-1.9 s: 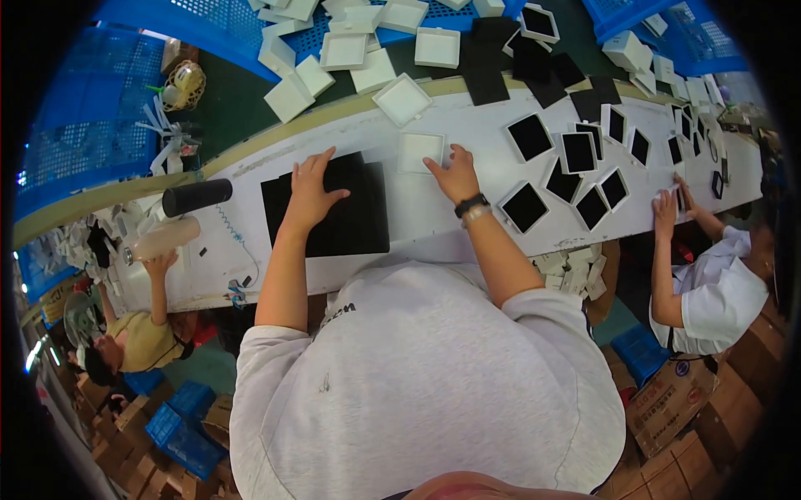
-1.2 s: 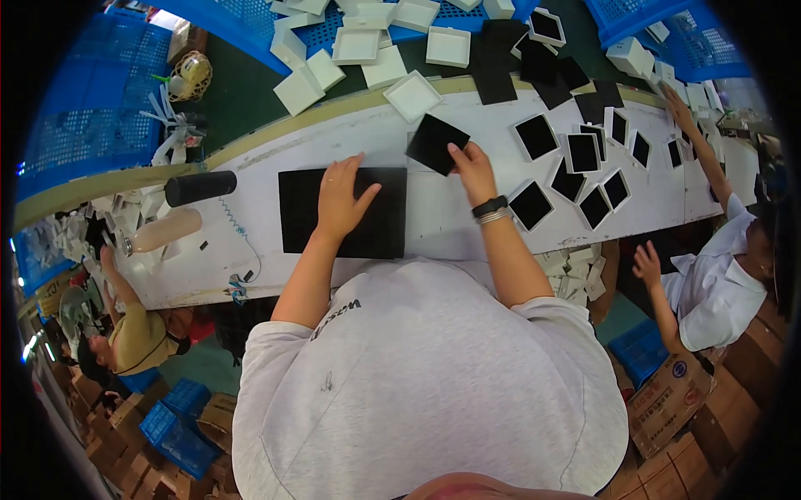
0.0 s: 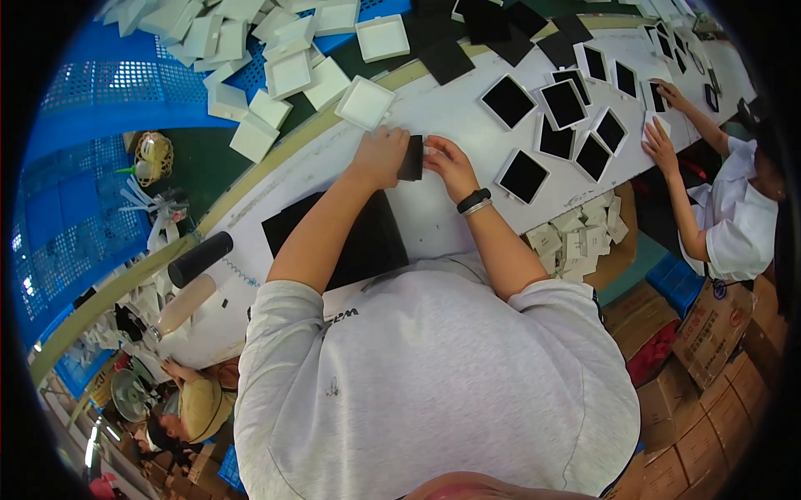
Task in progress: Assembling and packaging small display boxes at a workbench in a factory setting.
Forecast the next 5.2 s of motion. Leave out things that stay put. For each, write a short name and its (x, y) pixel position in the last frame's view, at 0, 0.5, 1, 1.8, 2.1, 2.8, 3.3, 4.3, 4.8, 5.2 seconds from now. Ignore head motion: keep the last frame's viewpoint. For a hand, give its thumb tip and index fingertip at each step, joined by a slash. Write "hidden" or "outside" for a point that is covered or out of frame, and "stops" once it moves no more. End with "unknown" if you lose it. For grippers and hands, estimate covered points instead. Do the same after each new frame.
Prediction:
white box tray: hidden (433, 175) (411, 209) (483, 149) stops
white box tray: (364, 102) (364, 102) (364, 102) (364, 102) (364, 102) (346, 227) (343, 237) (357, 229) (352, 234) (362, 225)
black foam pad: (408, 157) (431, 171) (410, 205) (483, 151) stops
stack of black foam sheets: (338, 234) (338, 234) (338, 234) (330, 244) (337, 241) (331, 244) (322, 263) (325, 236) stops
left hand: (391, 169)/(405, 131) (443, 217)/(387, 138) (421, 260)/(361, 195) (348, 240)/(303, 213) (342, 240)/(291, 223) (296, 239)/(277, 235) (345, 287)/(291, 249) (361, 259)/(321, 215) (339, 245)/(323, 215) (348, 248)/(337, 223)
right hand: (432, 148)/(429, 136) (464, 172)/(458, 142) (441, 229)/(437, 185) (463, 193)/(459, 194) (388, 117)/(406, 108) (362, 202)/(367, 188) (323, 269)/(339, 250) (372, 233)/(375, 209) (366, 265)/(355, 237) (393, 253)/(380, 242)

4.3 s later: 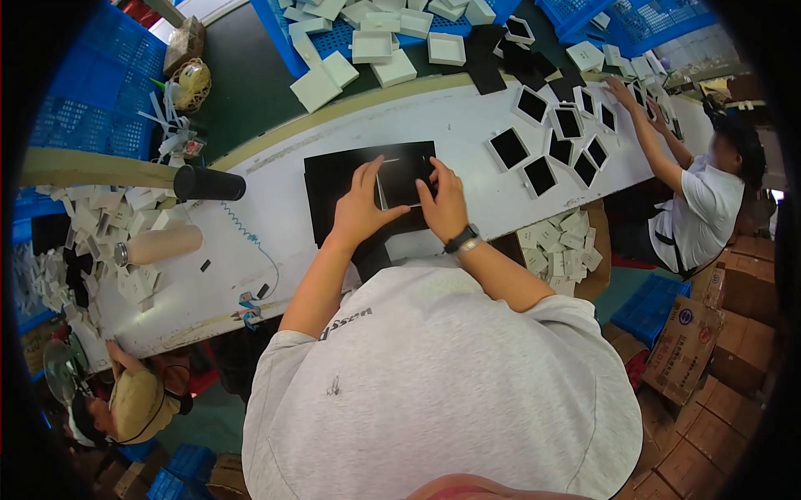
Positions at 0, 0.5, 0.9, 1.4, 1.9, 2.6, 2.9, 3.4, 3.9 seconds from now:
white box tray: (403, 182) (398, 187) (405, 183) (535, 133) stops
white box tray: (372, 46) (372, 46) (372, 46) (372, 46) (371, 47) (361, 149) (362, 161) (396, 195) (409, 186)
black foam pad: (403, 182) (398, 188) (404, 185) (534, 134) stops
black foam pad: (370, 259) (370, 259) (370, 259) (364, 232) (371, 257) (374, 189) (369, 187) (396, 200) hidden
left hand: (402, 212)/(378, 157) (383, 194)/(376, 161) (394, 196)/(388, 171) (326, 165)/(337, 165) (367, 234)/(375, 219) (356, 173)/(344, 163) (357, 182)/(328, 165) (380, 201)/(356, 175) (400, 194)/(386, 188)
right hand: (421, 185)/(429, 163) (411, 213)/(411, 180) (434, 210)/(426, 196) (520, 163)/(523, 141) (377, 61)/(403, 56) (399, 174)/(405, 168) (400, 208)/(388, 149) (406, 205)/(419, 162) (420, 189)/(426, 175)

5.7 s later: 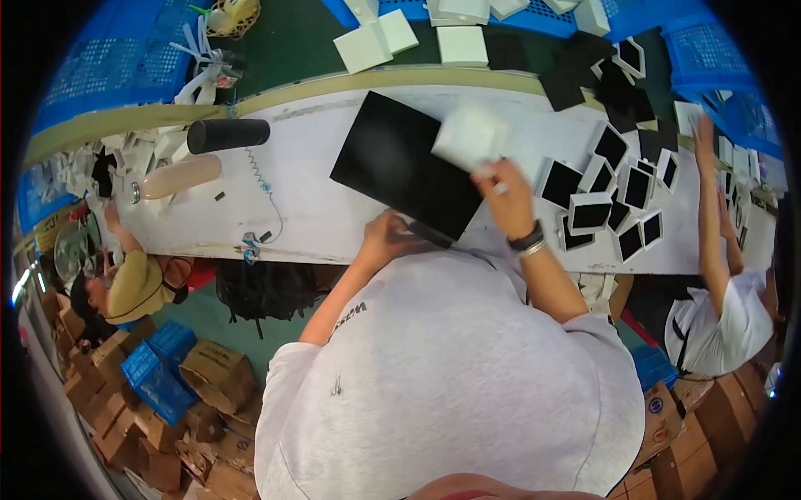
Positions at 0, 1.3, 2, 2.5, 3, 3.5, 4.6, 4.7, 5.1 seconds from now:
white box tray: (469, 135) (433, 176) (434, 189) (579, 163) (562, 109) stops
white box tray: (362, 49) (362, 49) (362, 49) (368, 82) (436, 171) (430, 171) (430, 170) (467, 158) (578, 153)
black foam pad: (429, 232) (434, 180) (434, 189) (580, 163) hidden hidden hidden hidden hidden
black foam pad: hidden hidden hidden hidden (484, 156) (473, 167) (430, 170) (469, 158) (580, 150)
left hand: (411, 244)/(405, 224) (428, 200)/(419, 149) (352, 67)/(322, 48) (350, 107)/(348, 87) (423, 200)/(423, 192) (425, 212)/(429, 173) (409, 160)/(412, 138) (386, 117)/(381, 98) (360, 31)/(361, 19)
right hand: (480, 173)/(484, 165) (442, 181)/(469, 183) (446, 208)/(456, 190) (565, 194)/(581, 187) (477, 167)/(496, 149) (495, 167)/(503, 154) (453, 214)/(451, 203) (485, 207)/(484, 196) (487, 187)/(503, 162)

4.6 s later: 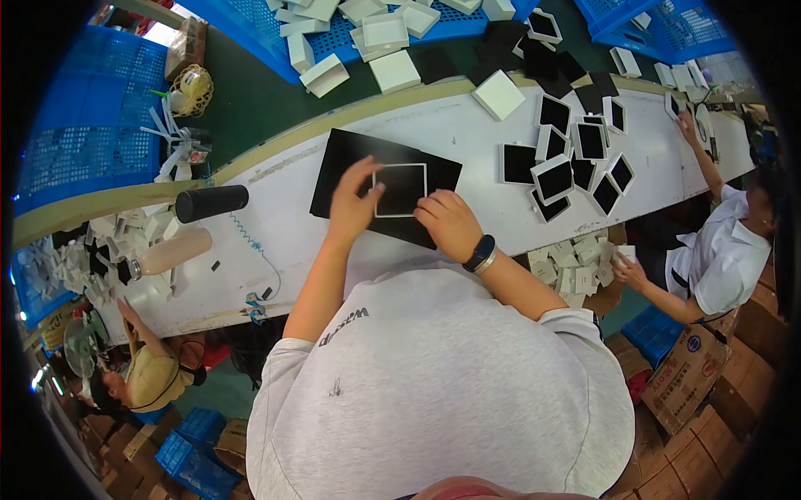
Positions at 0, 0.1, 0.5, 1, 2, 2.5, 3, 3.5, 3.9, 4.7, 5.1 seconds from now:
white box tray: (498, 95) (498, 95) (498, 95) (498, 95) (498, 95) (498, 95) (498, 95) (498, 95) (498, 95) (475, 109) (472, 150)
white box tray: (399, 190) (428, 168) (521, 130) stops
white box tray: (324, 75) (324, 75) (325, 75) (376, 212) (378, 239) (381, 228) (381, 222) (386, 221) (501, 158) (575, 139) (575, 139)
black foam pad: (399, 190) (430, 167) (521, 128) stops
black foam pad: hidden hidden hidden hidden (387, 223) (384, 224) (382, 222) (387, 221) (501, 158) (575, 139) (575, 139)
stack of black foam sheets: (382, 186) (386, 192) (383, 191) (383, 190) (381, 204) (387, 199) (382, 201) (382, 201) (384, 193) (384, 195) (380, 198)
left hand: (377, 185)/(375, 165) (347, 153)/(339, 137) (306, 85)/(304, 73) (363, 190)/(371, 184) (393, 258)/(361, 196) (395, 251)/(373, 205) (399, 245)/(380, 208) (400, 246)/(383, 205) (391, 228)/(356, 174) (376, 203)/(354, 168) (385, 191)/(368, 160)
right hand: (429, 220)/(424, 211) (455, 205)/(451, 195) (452, 186)/(458, 160) (397, 177)/(407, 154) (401, 200)/(401, 188) (449, 163)/(455, 151) (406, 232)/(402, 212) (405, 245)/(396, 222) (509, 194)/(507, 178) (479, 102)/(486, 92) (473, 182)/(469, 176)

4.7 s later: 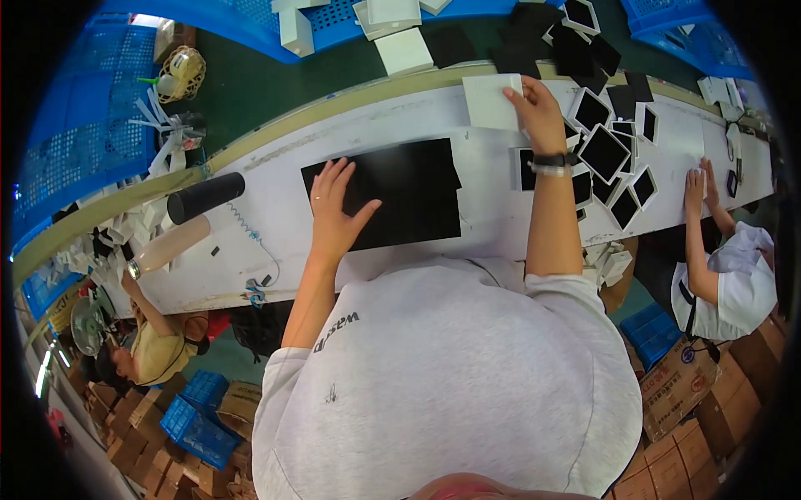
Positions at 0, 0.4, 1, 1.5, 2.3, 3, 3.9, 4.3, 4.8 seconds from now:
white box tray: (493, 101) (485, 157) (565, 101) stops
white box tray: (403, 51) (403, 51) (403, 51) (393, 48) (379, 214) (380, 206) (383, 209) (539, 144) (581, 114)
black foam pad: hidden (488, 154) (569, 102) stops
black foam pad: hidden hidden (417, 179) (367, 235) (394, 195) (388, 200) (384, 207) (539, 143) (581, 114)
left hand: (375, 202)/(352, 165) (385, 189)/(367, 156) (404, 199)/(393, 176) (351, 255)/(341, 237) (384, 237)/(356, 207) (397, 230)/(366, 185) (379, 220)/(372, 191) (325, 147)/(311, 128) (325, 60)/(306, 57)
right hand: (499, 94)/(508, 82) (482, 192)/(479, 186) (447, 70)/(464, 58) (397, 67)/(430, 45) (406, 227)/(416, 191) (411, 255)/(419, 221) (403, 237)/(395, 206) (533, 194)/(533, 185) (448, 175)/(460, 148)

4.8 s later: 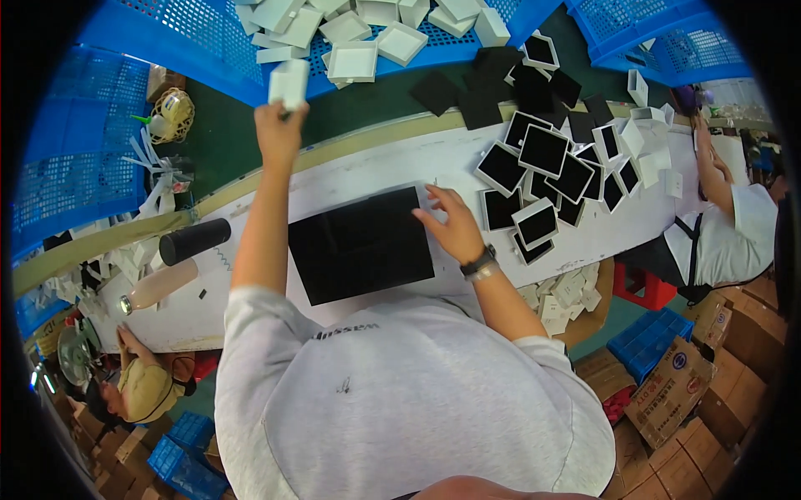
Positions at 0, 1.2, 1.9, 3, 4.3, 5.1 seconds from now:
white box tray: (289, 85) (355, 265) (367, 260) (364, 267) (596, 182) (570, 169)
white box tray: (352, 61) (352, 61) (352, 61) (352, 61) (352, 61) (378, 266)
black foam pad: hidden (363, 264) (368, 256) (365, 264) (596, 182) (570, 169)
black foam pad: hidden (415, 233) (432, 214) (443, 293) (564, 256) (388, 259)
left hand: (306, 114)/(289, 110) (375, 286)/(333, 242) (376, 265)/(366, 238) (358, 273)/(356, 250) (318, 182)/(312, 164) (376, 292)/(372, 288)
right hand: (420, 220)/(430, 194) (423, 242)/(433, 228) (441, 227)/(451, 215) (422, 250)/(419, 251) (579, 203)/(566, 220) (400, 252)/(401, 235)

